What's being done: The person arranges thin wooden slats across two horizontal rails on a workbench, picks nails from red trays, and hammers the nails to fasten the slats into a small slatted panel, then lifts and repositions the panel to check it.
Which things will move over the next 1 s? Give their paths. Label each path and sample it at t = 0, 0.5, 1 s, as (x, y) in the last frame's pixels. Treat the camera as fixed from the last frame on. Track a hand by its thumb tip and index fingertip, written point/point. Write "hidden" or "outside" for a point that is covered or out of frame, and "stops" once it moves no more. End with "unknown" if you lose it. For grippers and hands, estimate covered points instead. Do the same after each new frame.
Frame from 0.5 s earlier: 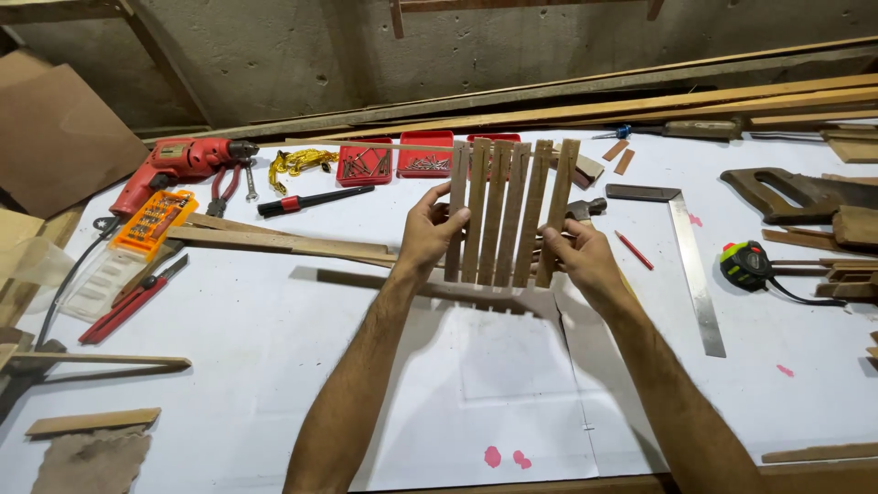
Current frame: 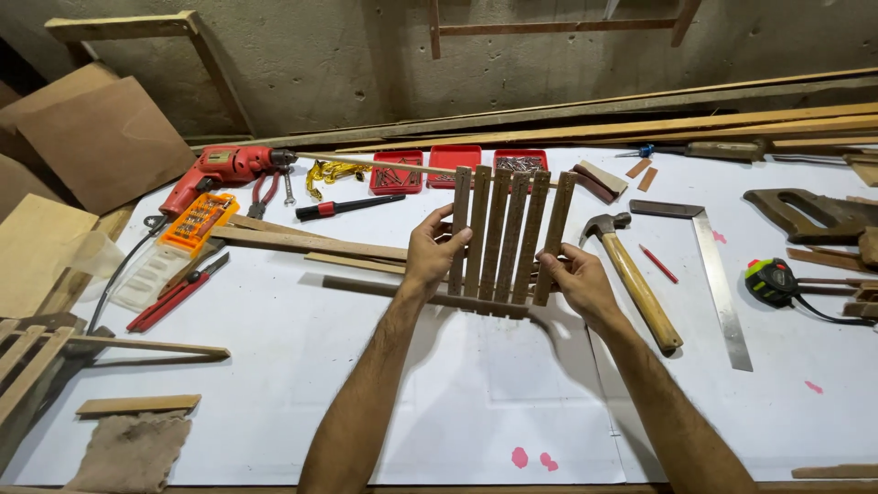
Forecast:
slatted wooden panel with long rails: (506, 236) (494, 250) (485, 259)
left hand: (469, 233)/(461, 206) (457, 244)/(447, 219) (451, 250)/(440, 233)
right hand: (544, 258)/(540, 264) (528, 271)/(524, 274) (520, 257)/(508, 258)

